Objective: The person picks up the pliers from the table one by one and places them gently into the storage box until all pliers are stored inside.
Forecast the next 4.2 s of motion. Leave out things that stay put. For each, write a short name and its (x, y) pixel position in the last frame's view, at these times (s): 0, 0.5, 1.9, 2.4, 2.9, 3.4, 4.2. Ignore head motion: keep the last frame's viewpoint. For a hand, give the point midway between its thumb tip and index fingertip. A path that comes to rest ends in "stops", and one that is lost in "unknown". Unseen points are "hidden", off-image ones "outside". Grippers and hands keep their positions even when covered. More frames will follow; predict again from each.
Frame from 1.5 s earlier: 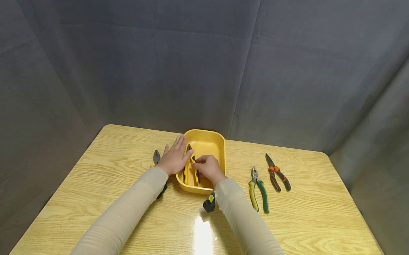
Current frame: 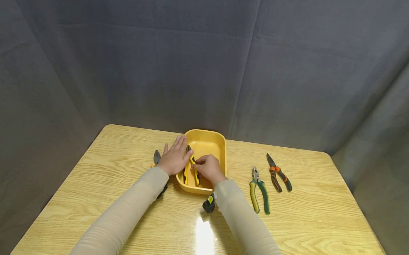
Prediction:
right hand: (195, 163) (195, 163) (197, 157) (200, 151) (203, 148) (205, 146) (220, 144)

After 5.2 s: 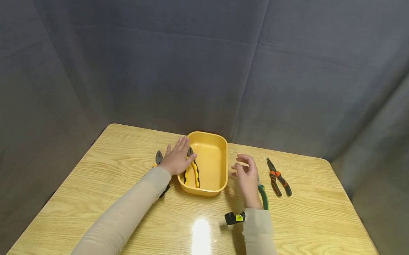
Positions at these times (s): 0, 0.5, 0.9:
right hand: (236, 157) (241, 161) (245, 163)

